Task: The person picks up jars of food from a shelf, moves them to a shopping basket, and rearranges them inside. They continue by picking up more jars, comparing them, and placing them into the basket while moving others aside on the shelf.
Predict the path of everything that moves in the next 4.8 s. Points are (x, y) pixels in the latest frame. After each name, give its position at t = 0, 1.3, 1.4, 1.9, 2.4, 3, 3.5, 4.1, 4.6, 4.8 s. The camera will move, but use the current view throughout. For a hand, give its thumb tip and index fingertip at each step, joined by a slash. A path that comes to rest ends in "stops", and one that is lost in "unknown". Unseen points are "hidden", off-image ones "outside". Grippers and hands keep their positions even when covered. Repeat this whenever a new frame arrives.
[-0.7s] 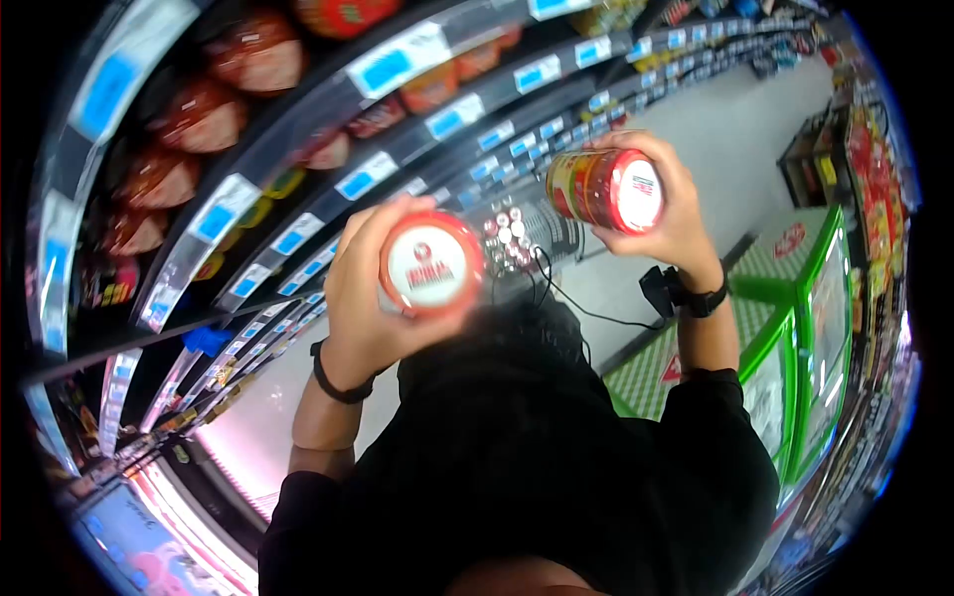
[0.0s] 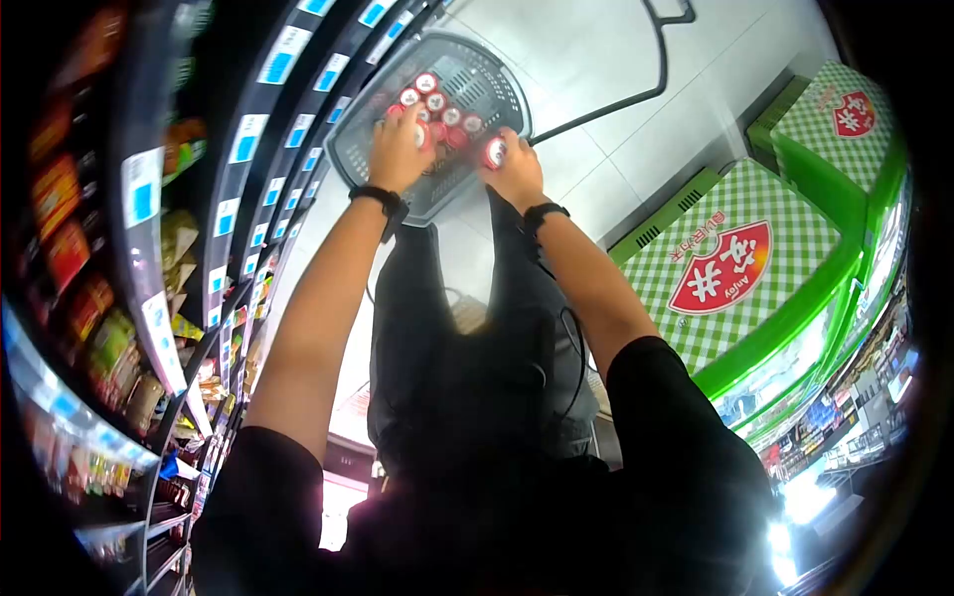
red sauce jar with red-and-white lid: (420, 136) hidden hidden hidden (458, 102) stops
red sauce jar with red-and-white lid: (493, 152) (474, 108) stops
grey shopping basket with black handle: (429, 127) (429, 127) (429, 127) (429, 127) (430, 133) (424, 139) (417, 133) (404, 145) stops
left hand: (431, 145)/(418, 111) (463, 103)/(470, 93) (464, 105)/(471, 94) (465, 117)/(473, 103) (407, 161)/(411, 163) (336, 274)/(342, 261) (276, 327)/(274, 311) unknown
right hand: (484, 165)/(501, 138) (477, 111)/(477, 103) (481, 108)/(479, 104) (478, 120)/(483, 114) (552, 82)/(551, 64) (626, 39)/(629, 37) (605, 50)/(603, 42) unknown

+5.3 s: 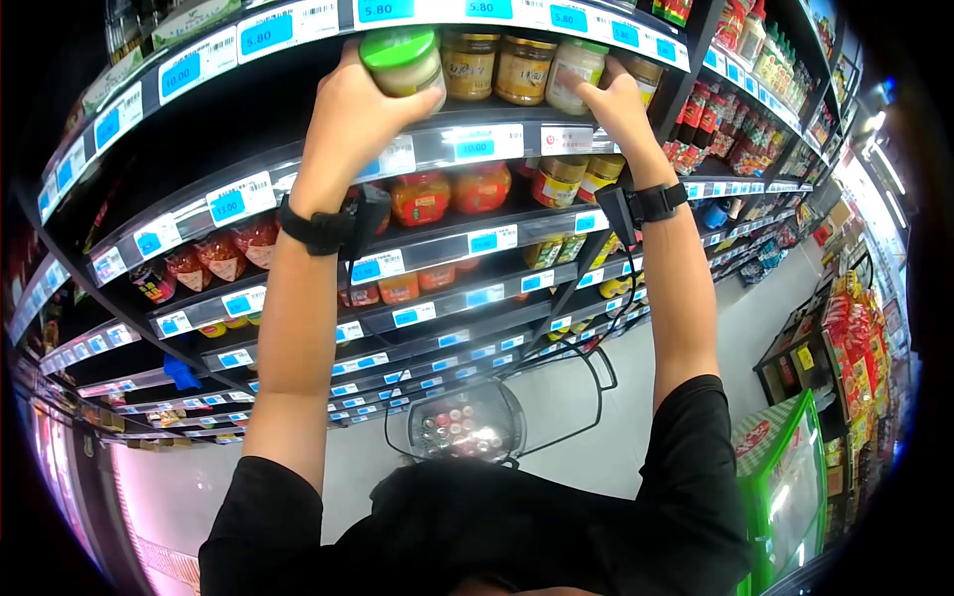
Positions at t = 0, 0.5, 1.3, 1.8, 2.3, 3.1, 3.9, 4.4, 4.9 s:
pale dressing jar with green lid: (404, 64) (387, 159) (451, 403) (452, 439) (447, 456) stops
pale dressing jar with green lid: (575, 74) (602, 83) (524, 425) (491, 446) (472, 438) (469, 434) (445, 442) (431, 446) (432, 450)
left hand: (437, 91)/(392, 54) (450, 209)/(378, 118) (456, 415)/(450, 387) (455, 443)/(452, 431) (446, 461)/(448, 450) (443, 464)/(447, 456) stops
right hand: (562, 78)/(584, 63) (576, 102)/(611, 64) (518, 433)/(527, 418) (490, 452)/(495, 438) (469, 443)/(476, 433) (466, 439)/(473, 427) (450, 445)/(441, 436) (435, 448)/(426, 441) (436, 448)/(426, 444)

